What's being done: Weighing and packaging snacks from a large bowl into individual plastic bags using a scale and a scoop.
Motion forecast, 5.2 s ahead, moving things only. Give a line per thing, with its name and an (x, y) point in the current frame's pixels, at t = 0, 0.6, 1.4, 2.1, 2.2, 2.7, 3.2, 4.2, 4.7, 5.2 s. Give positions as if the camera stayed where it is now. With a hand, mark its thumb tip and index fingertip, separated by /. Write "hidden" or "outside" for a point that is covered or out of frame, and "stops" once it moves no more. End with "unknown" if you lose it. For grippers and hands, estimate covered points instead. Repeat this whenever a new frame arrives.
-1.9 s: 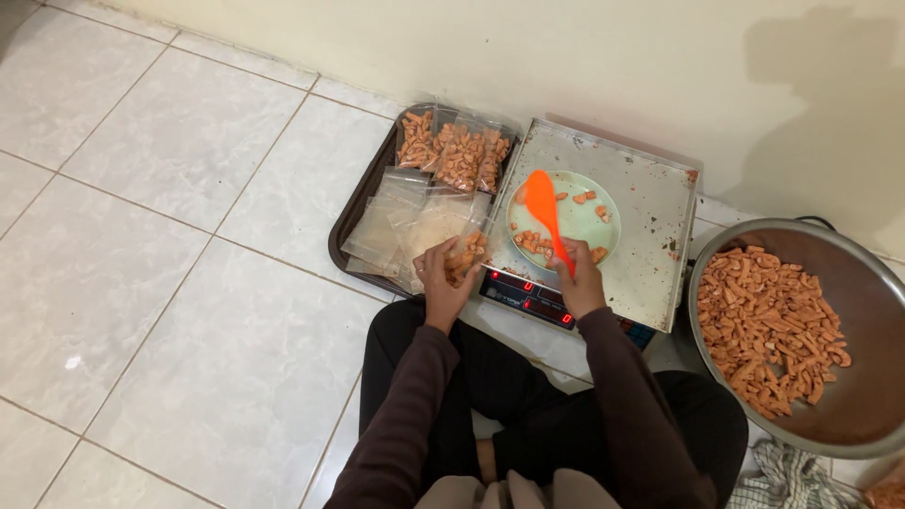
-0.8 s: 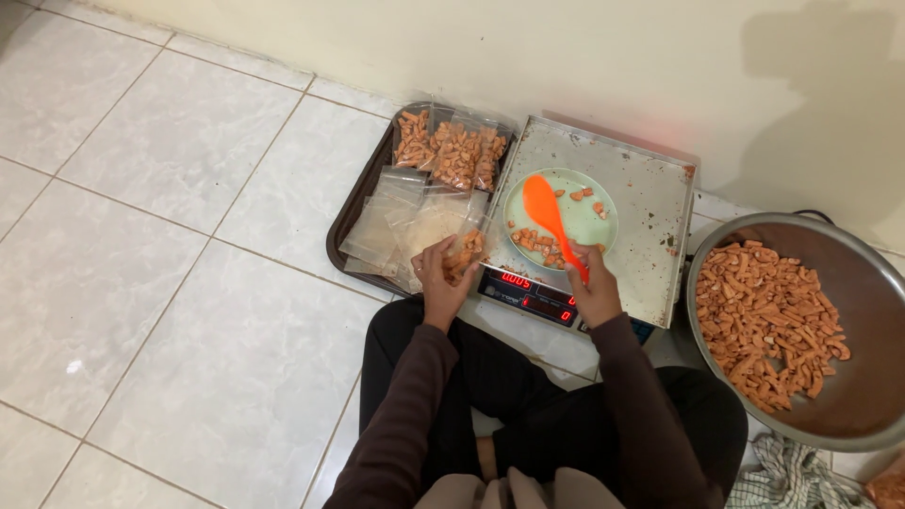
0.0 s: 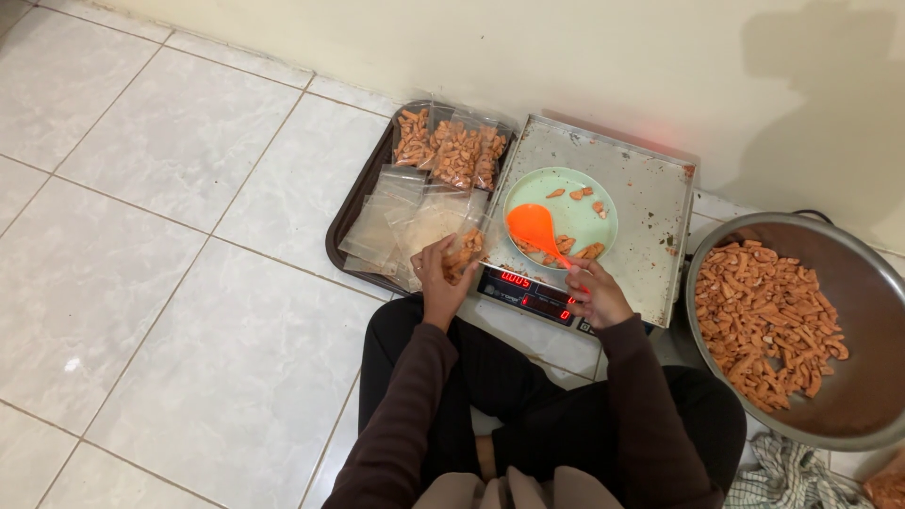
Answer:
orange plastic scoop: (539, 232) (538, 231) (540, 235) (547, 220) (552, 205) (560, 214) (556, 231) (528, 215) (533, 223) (544, 205)
right hand: (572, 268)/(568, 259) (569, 274)/(566, 264) (574, 279)/(573, 266) (578, 262)/(576, 252) (582, 259)/(576, 245) (587, 270)/(587, 247) (589, 272)/(587, 259) (554, 276)/(556, 250) (559, 269)/(558, 256) (573, 264)/(572, 246)

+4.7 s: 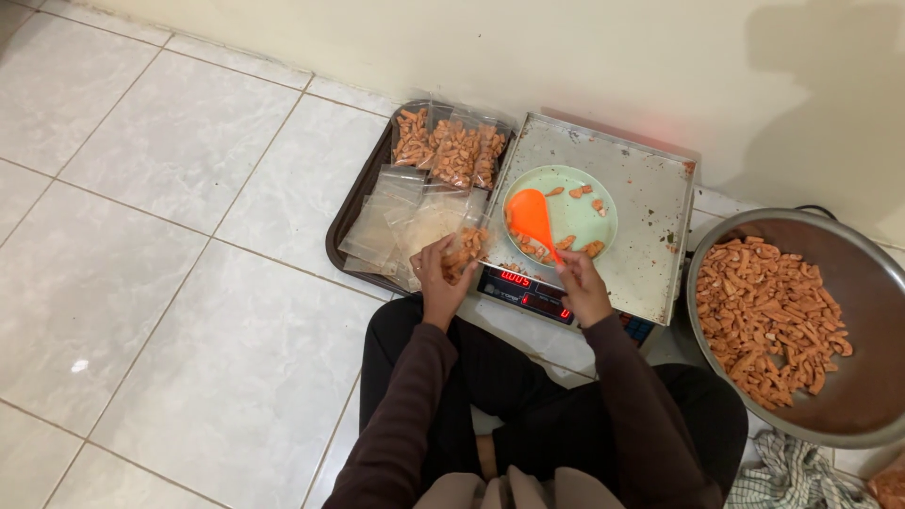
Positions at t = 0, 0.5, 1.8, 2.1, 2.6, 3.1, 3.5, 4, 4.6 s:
orange plastic scoop: (533, 222) (544, 203) (555, 249) (569, 256) (531, 256) (519, 251) (544, 224) (545, 207) (556, 219)
right hand: (560, 268)/(559, 255) (574, 262)/(572, 244) (590, 289)/(588, 269) (615, 287)/(613, 273) (578, 281)/(575, 267) (576, 281)/(571, 268) (599, 259)/(589, 249) (571, 263)/(576, 242) (585, 261)/(587, 252)

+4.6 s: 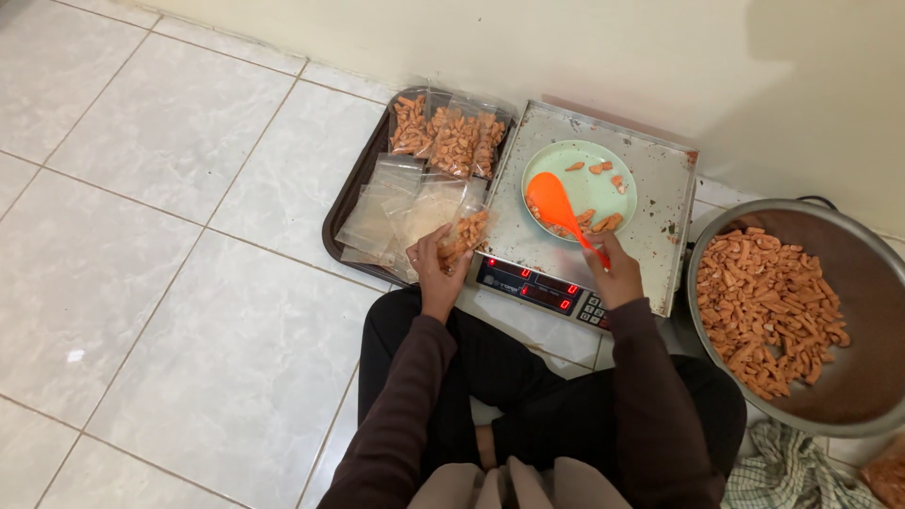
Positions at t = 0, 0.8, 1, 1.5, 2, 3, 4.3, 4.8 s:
orange plastic scoop: (557, 211) (557, 204) (548, 190) (523, 205) (521, 212) (568, 213) (536, 218) (520, 210)
right hand: (586, 253)/(588, 243) (599, 246)/(593, 239) (588, 246)/(584, 234) (556, 258)/(555, 233) (552, 264)/(554, 240) (611, 249)/(605, 243) (572, 256)/(567, 250) (548, 268)/(552, 243)

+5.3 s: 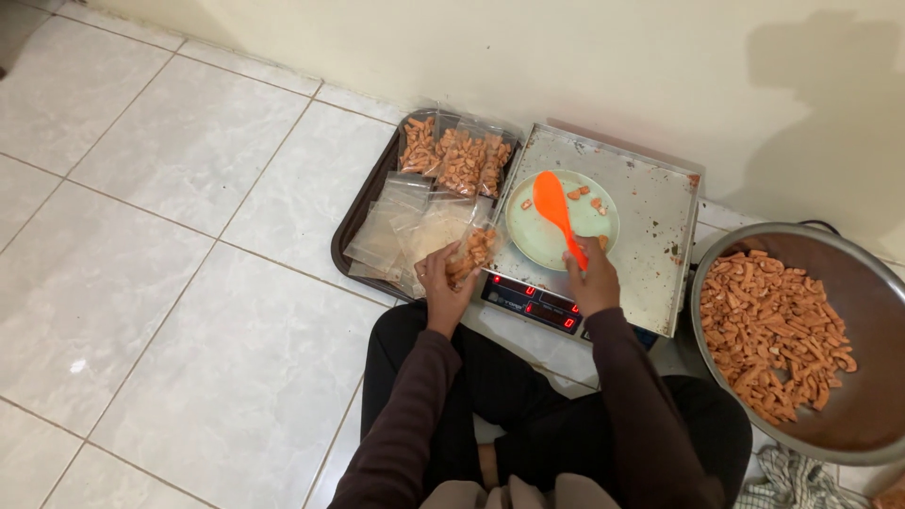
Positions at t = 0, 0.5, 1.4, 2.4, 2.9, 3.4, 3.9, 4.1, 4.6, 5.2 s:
orange plastic scoop: (556, 211) (540, 232) (574, 202) (535, 224) (540, 232) (556, 210) (563, 208) (602, 206) (557, 210) (535, 217)
right hand: (564, 254)/(573, 239) (576, 264)/(575, 258) (576, 250)/(589, 231) (559, 266)/(560, 253) (576, 273)/(573, 260) (589, 261)/(585, 247) (590, 260)/(589, 241) (607, 258)/(613, 239) (572, 256)/(578, 236) (555, 260)/(556, 248)

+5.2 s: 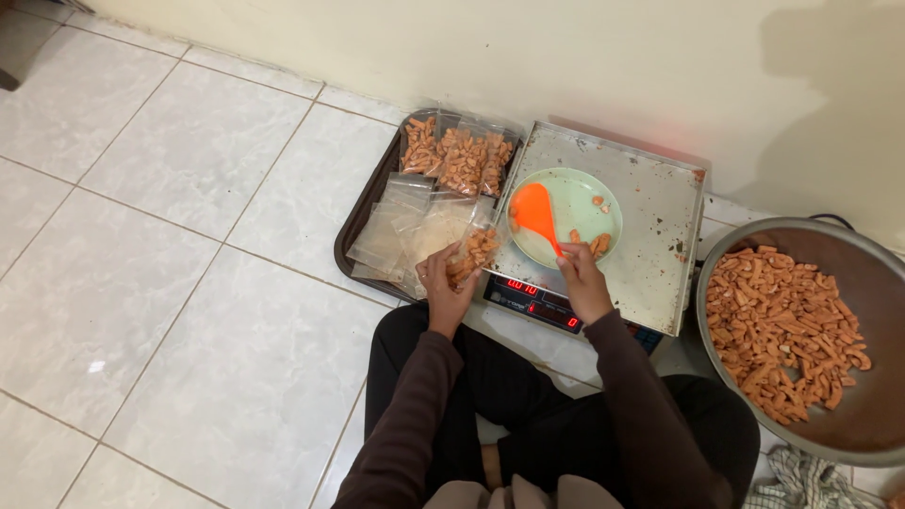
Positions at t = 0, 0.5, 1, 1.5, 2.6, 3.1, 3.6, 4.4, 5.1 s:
orange plastic scoop: (537, 216) (547, 222) (531, 220) (546, 235) (611, 211) (609, 219) (538, 231) (539, 226) (535, 214)
right hand: (559, 260)/(559, 247) (582, 261)/(576, 252) (562, 280)/(561, 248) (586, 272)/(581, 261) (617, 262)/(625, 242) (615, 263)/(622, 247) (562, 277)/(563, 263) (564, 273)/(562, 262) (560, 273)/(562, 250)

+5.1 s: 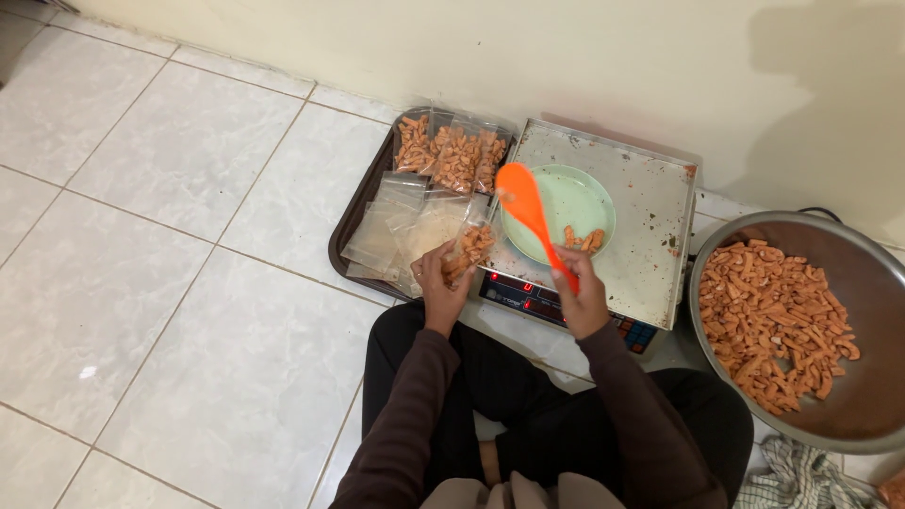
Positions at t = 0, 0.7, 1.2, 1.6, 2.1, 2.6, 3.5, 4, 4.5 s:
orange plastic scoop: (527, 209) (602, 238) (605, 229) (580, 248) (587, 225) (526, 221) (540, 230) (527, 218) (520, 232)
right hand: (553, 268)/(555, 245) (637, 274)/(643, 263) (639, 270)/(643, 256) (623, 282)/(621, 269) (633, 262)/(630, 257) (563, 270)/(564, 251) (573, 264)/(572, 255) (563, 271)/(563, 251) (551, 284)/(552, 260)

